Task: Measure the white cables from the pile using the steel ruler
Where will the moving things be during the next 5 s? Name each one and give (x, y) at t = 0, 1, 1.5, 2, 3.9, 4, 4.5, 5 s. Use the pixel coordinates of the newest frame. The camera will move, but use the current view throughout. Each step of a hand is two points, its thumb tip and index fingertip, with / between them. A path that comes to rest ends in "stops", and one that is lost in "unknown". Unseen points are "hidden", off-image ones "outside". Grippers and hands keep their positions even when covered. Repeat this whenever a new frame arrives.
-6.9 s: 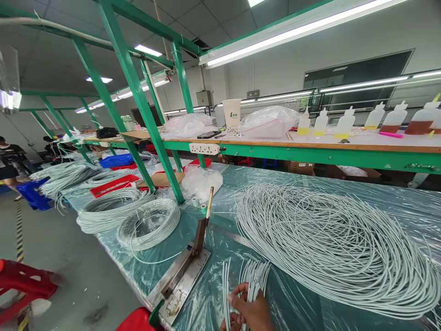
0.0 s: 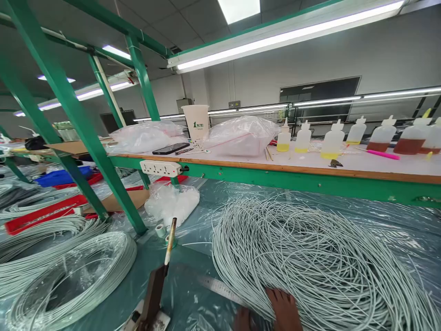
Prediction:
long steel ruler: (224, 291) (239, 306) (243, 309) (252, 310) (292, 319) (292, 318) outside (278, 326)
right hand: (282, 317)/(266, 292) (278, 322)/(268, 293) (287, 323)/(276, 301) (280, 313)/(275, 292) (297, 326)/(289, 313) (295, 321)/(288, 311) (290, 321)/(291, 316) (302, 330)/outside

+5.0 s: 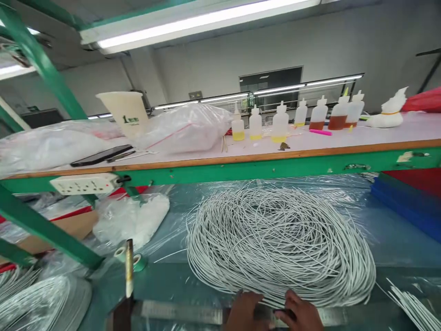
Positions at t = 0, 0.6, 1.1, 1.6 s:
long steel ruler: (258, 316) (256, 245) (264, 228) (287, 210)
left hand: (275, 327)/(265, 296) (251, 248)/(252, 243) (231, 221)/(232, 219) (236, 199)/(239, 189)
right hand: (279, 310)/(285, 314) (275, 248)/(280, 250) (313, 244)/(306, 231) (331, 231)/(325, 210)

